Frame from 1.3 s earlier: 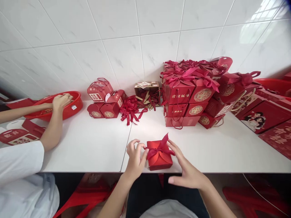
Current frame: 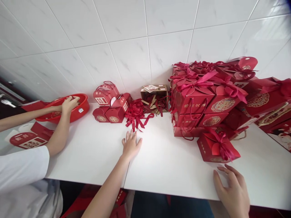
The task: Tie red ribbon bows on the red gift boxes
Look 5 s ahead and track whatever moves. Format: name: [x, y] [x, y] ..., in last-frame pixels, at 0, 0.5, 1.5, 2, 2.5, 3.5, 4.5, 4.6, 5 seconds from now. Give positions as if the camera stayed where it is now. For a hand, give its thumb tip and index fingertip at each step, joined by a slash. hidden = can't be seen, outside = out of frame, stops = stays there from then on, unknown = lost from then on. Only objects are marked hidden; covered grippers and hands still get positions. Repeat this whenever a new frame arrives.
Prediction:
shiny red square gift box: [115, 114] [115, 114] [112, 114] [116, 150] [118, 160] [143, 166] [148, 168] stops
red satin ribbon: [135, 123] [139, 139] [151, 147] [150, 148] [147, 183] [150, 185] [163, 192] [159, 192] [160, 179]
left hand: [140, 139]/[137, 133] [142, 157]/[147, 153] [117, 119]/[111, 116] [112, 158]/[111, 148] [115, 164]/[118, 159] [143, 161]/[149, 157] [141, 157]/[144, 158] [144, 160]/[145, 158] [137, 158]/[138, 158]
right hand: [216, 172]/[218, 169] [187, 177]/[182, 166] [162, 178]/[157, 176] [163, 136]/[165, 142] [164, 118]/[175, 118] [151, 162]/[159, 166] [154, 159]/[152, 160] [160, 158]/[158, 159] [170, 160]/[165, 167]

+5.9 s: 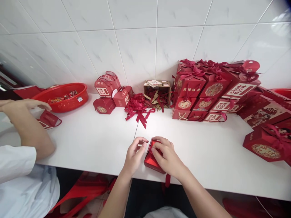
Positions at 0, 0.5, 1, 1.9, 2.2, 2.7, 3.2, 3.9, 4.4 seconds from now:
shiny red square gift box: [154, 157] [152, 155] [152, 154] [161, 151] [163, 152] stops
red satin ribbon: [167, 179] [168, 178] [168, 177] [174, 160] [175, 151] [170, 152] [163, 150] [163, 148] [165, 153]
left hand: [146, 142]/[148, 143] [148, 143]/[149, 146] [147, 141]/[148, 145] [154, 143]/[151, 146] [153, 146]/[147, 156] [151, 148]/[150, 152] [147, 162]/[149, 167] [120, 141]/[124, 140] [150, 134]/[157, 133]
right hand: [153, 148]/[151, 153] [154, 148]/[150, 151] [153, 147]/[150, 150] [171, 154]/[173, 164] [180, 150]/[184, 160] [179, 152]/[181, 159] [181, 163]/[185, 178] [197, 148]/[196, 146] [179, 137]/[174, 142]

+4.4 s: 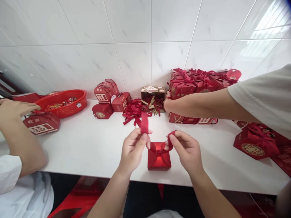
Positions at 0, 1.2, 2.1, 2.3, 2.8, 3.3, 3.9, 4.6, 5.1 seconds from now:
red satin ribbon: [158, 150] [155, 163] [150, 148] [151, 145] [156, 142] [158, 147] [156, 148] [157, 147] [161, 151]
small open gold box of ribbons: [153, 99] [153, 99] [145, 98] stops
left hand: [145, 134]/[151, 133] [146, 143]/[148, 156] [148, 108]/[147, 104] [149, 107]/[148, 101] [155, 128]/[160, 137] [154, 139]/[159, 154] [117, 155]/[120, 156] [151, 148]/[145, 153] [149, 160]/[150, 163]
right hand: [170, 136]/[166, 140] [162, 159]/[154, 164] [161, 149]/[154, 153] [160, 147]/[154, 150] [168, 138]/[161, 138] [168, 140]/[158, 140] [193, 149]/[192, 154] [167, 143]/[171, 146] [176, 141]/[175, 147]

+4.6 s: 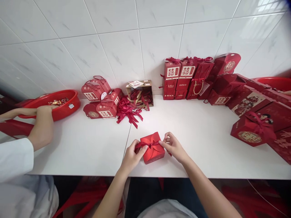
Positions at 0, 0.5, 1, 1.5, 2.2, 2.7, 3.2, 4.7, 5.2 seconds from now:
red hexagonal gift box with gold emblem and bow: [251, 130] [251, 130] [251, 130] [251, 130] [251, 130] [251, 130] [250, 123] [190, 53] [190, 53]
shiny red square gift box: [152, 148] [157, 152] [156, 153] [155, 153] [155, 153] [157, 151] [156, 146] [171, 54] [171, 54]
red satin ribbon: [151, 145] [155, 149] [158, 150] [156, 150] [155, 149] [159, 147] [159, 139] [171, 41] [171, 41]
red gift box with cord handles: [107, 110] [107, 110] [107, 110] [107, 110] [107, 110] [107, 110] [107, 110] [107, 110] [108, 103]
left hand: [145, 146]/[140, 151] [142, 159]/[144, 161] [151, 150]/[161, 147] [148, 149]/[151, 151] [141, 146]/[142, 153] [154, 165]/[146, 149] [154, 157]/[142, 132] [138, 123]/[134, 118] [112, 108]/[97, 105]
right hand: [161, 140]/[165, 142] [170, 137]/[169, 143] [157, 152]/[158, 154] [163, 152]/[164, 155] [171, 150]/[173, 152] [211, 134]/[221, 131] [230, 126]/[278, 130] [178, 130]/[177, 122] [180, 131]/[178, 126]

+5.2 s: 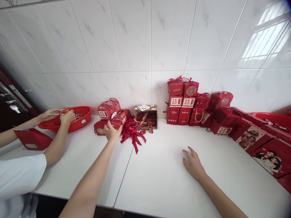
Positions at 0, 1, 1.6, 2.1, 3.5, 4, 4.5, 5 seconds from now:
red gift box with cord handles: [118, 121] [139, 170] [144, 163] [154, 171] [158, 170] [161, 171] [161, 170] [158, 172]
red satin ribbon: hidden [147, 142] [190, 165] [178, 168] [188, 155] [190, 159] [183, 157] [178, 166]
left hand: [122, 126]/[109, 122] [136, 179]/[142, 163] [143, 157]/[143, 151] [158, 168]/[158, 154] [150, 149]/[151, 147] [161, 167]/[163, 168] [156, 156]/[157, 163] [149, 169]/[146, 166]
right hand: [185, 158]/[183, 152] [154, 147]/[155, 146] [194, 133]/[194, 138] [171, 157]/[172, 157] [173, 159]/[173, 161] [168, 163]/[168, 163] [166, 163]/[164, 166] [185, 161]/[183, 170]

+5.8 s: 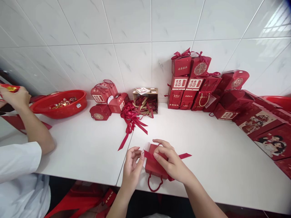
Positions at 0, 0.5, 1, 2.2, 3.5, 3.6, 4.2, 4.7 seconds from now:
red gift box with cord handles: [157, 162] [158, 163] [159, 164] [160, 161] [165, 161] stops
red satin ribbon: [175, 159] [175, 159] [175, 158] [147, 154] [170, 156] [168, 157] stops
left hand: [143, 154]/[139, 149] [144, 155]/[139, 150] [146, 157]/[142, 149] [121, 149]/[120, 148] [149, 155]/[147, 157] [149, 160]/[147, 152] [150, 147]/[143, 158] [151, 155]/[148, 159]
right hand: [155, 154]/[155, 161] [158, 153]/[159, 161] [157, 152]/[158, 160] [181, 158]/[180, 160] [190, 157]/[185, 155] [191, 156]/[187, 155] [189, 157]/[194, 165] [182, 158]/[189, 166]

